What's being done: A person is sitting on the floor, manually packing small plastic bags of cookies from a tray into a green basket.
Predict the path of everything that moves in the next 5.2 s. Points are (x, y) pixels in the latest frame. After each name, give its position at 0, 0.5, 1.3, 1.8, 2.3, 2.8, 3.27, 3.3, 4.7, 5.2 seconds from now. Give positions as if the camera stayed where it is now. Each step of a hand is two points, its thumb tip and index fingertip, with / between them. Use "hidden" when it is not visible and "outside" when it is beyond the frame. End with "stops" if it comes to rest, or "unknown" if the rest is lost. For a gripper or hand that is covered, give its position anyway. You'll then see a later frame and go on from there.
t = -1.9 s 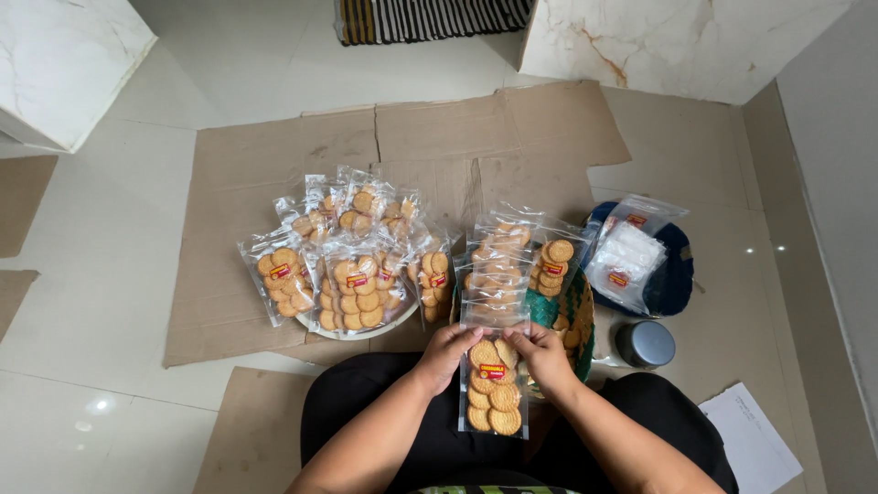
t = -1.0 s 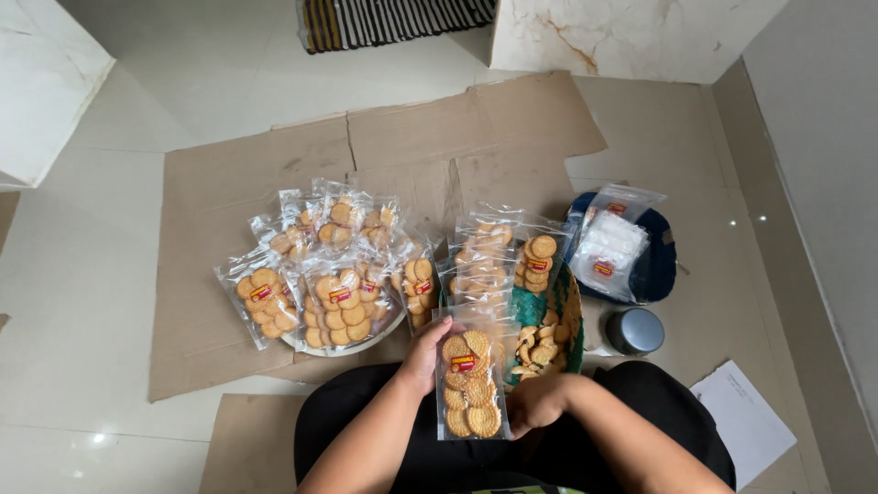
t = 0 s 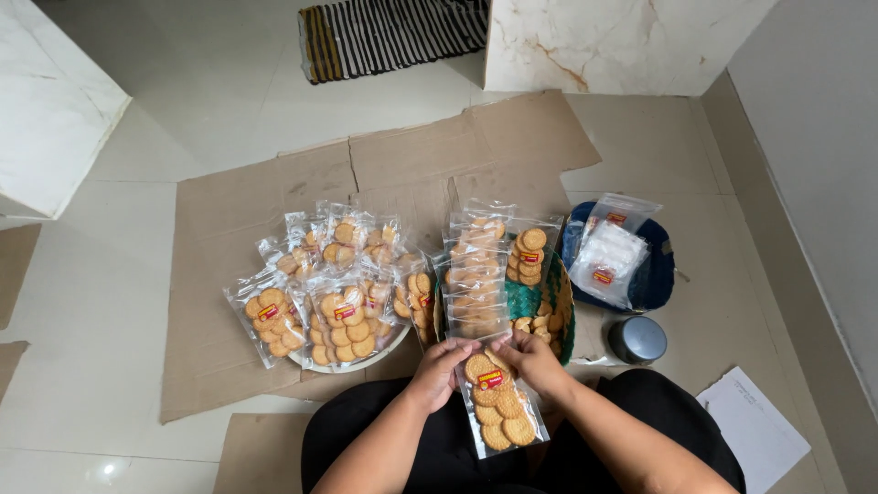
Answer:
clear bag of round cookies: (499, 398) (505, 389) (507, 387) (509, 388) (505, 382) (508, 381) (507, 392) (507, 392) (501, 402) (501, 397)
left hand: (468, 350)/(476, 346) (469, 342)/(489, 343) (475, 343)/(483, 341) (480, 344)/(493, 343) (472, 338)/(483, 338) (476, 340)/(487, 341) (482, 343)/(496, 345) (482, 343)/(495, 346) stops
right hand: (495, 347)/(492, 350) (500, 336)/(499, 344) (511, 330)/(509, 340) (506, 338)/(505, 341) (514, 330)/(516, 338) (505, 340)/(505, 335) (507, 339)/(502, 341) (506, 340)/(502, 341) (494, 352)/(493, 347) (504, 341)/(500, 348)

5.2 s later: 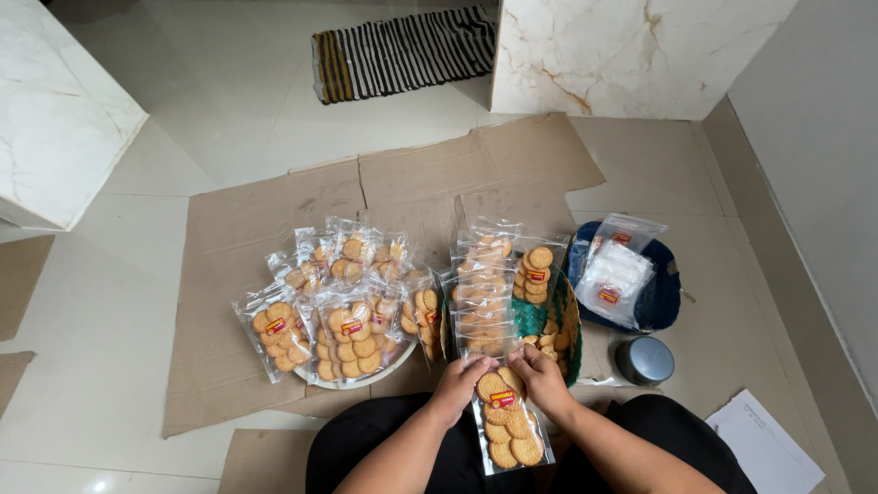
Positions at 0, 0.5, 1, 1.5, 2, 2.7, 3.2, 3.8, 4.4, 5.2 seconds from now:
right hand: (511, 358)/(507, 365) (517, 352)/(516, 365) (523, 347)/(519, 359) (529, 346)/(519, 355) (511, 354)/(509, 360) (505, 361)/(507, 360) (515, 354)/(510, 364) (518, 350)/(515, 366) (514, 354)/(513, 363) (524, 347)/(520, 358)

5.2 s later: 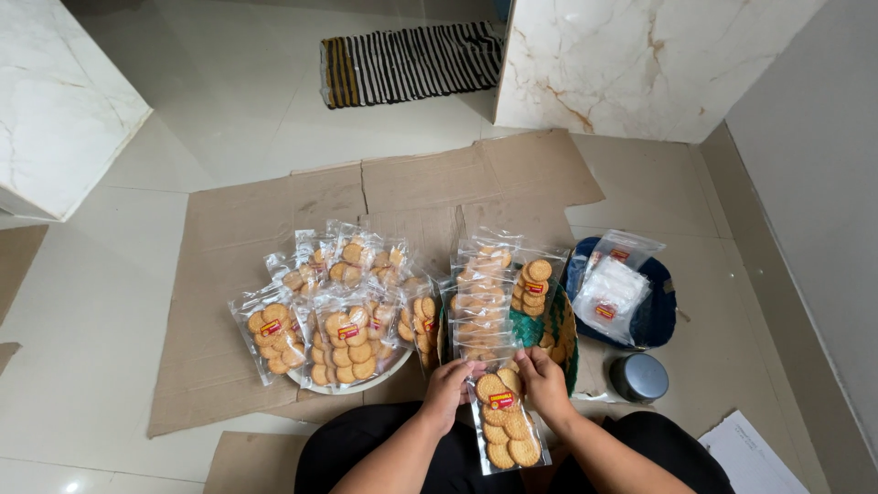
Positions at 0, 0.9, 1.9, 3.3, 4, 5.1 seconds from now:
left hand: (471, 364)/(486, 365) (482, 374)/(490, 372) (478, 368)/(486, 366) (480, 369)/(490, 366) (490, 376)/(497, 375) (484, 370)/(489, 368)
right hand: (519, 355)/(515, 366) (505, 366)/(515, 367) (515, 356)/(507, 358) stops

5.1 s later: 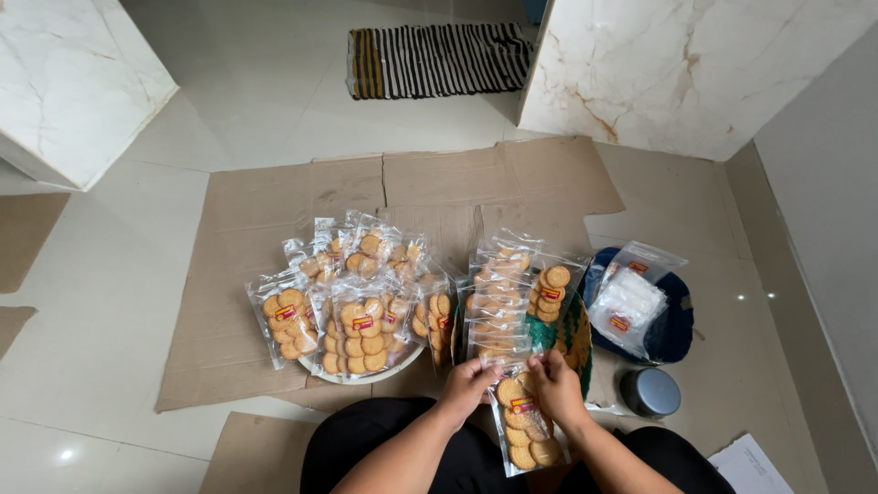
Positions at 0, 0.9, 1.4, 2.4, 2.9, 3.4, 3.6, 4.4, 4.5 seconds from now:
clear bag of round cookies: (527, 417) (525, 417) (522, 420) (517, 424) (515, 420) (512, 421) (510, 422) (521, 426) (518, 422)

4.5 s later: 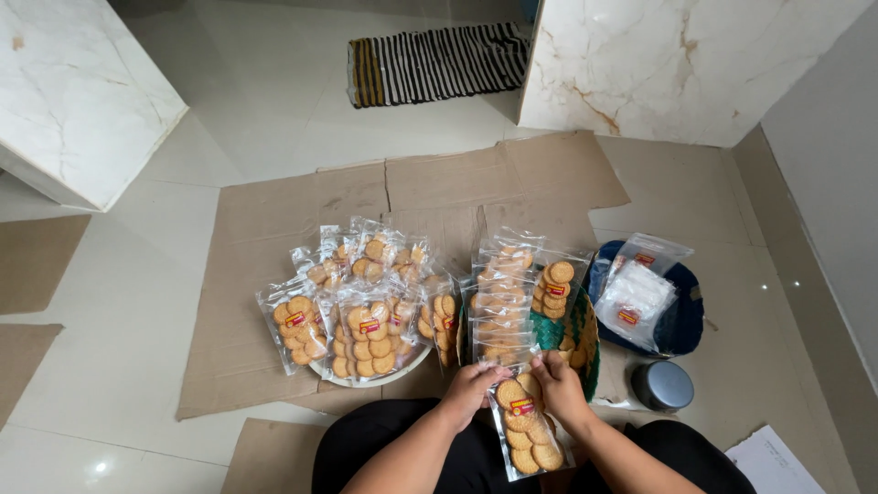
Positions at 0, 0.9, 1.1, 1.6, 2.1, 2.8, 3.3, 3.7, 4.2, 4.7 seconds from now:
right hand: (535, 362)/(531, 367) (529, 362)/(527, 368) (538, 356)/(534, 367) (534, 359)/(537, 369) (522, 368)/(535, 372) (543, 359)/(537, 371) (543, 362)/(533, 364) (542, 360)/(533, 370) (521, 374)/(529, 379) (540, 361)/(541, 371)

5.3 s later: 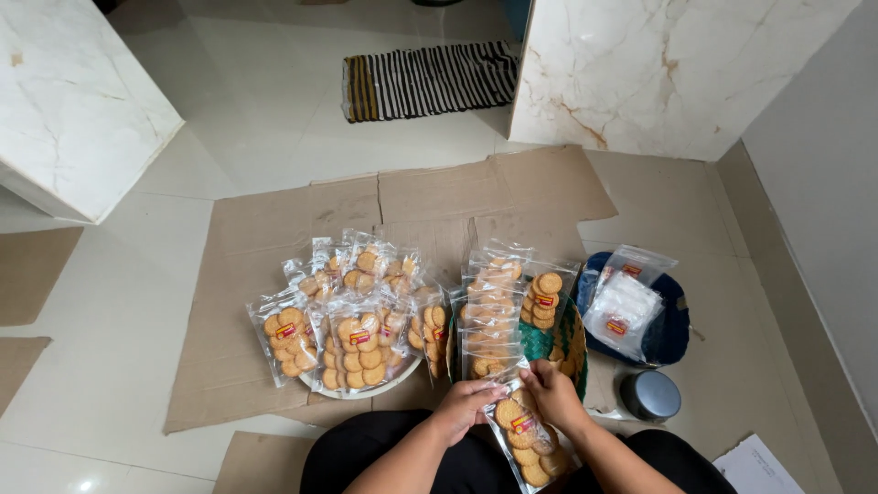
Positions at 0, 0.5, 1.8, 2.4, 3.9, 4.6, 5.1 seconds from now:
clear bag of round cookies: (528, 434) (526, 436) (523, 431) (540, 430) (487, 380) stops
left hand: (498, 392)/(507, 391) (497, 390)/(504, 390) (494, 385)/(502, 387) (494, 386)/(501, 390) (432, 362)/(432, 356) (423, 357)/(406, 348) (425, 371)/(418, 345)
right hand: (523, 373)/(526, 380) (516, 378)/(524, 381) (518, 378)/(528, 384) (535, 366)/(537, 375) (554, 345)/(554, 337) (564, 342)/(562, 331) (548, 350)/(545, 338)

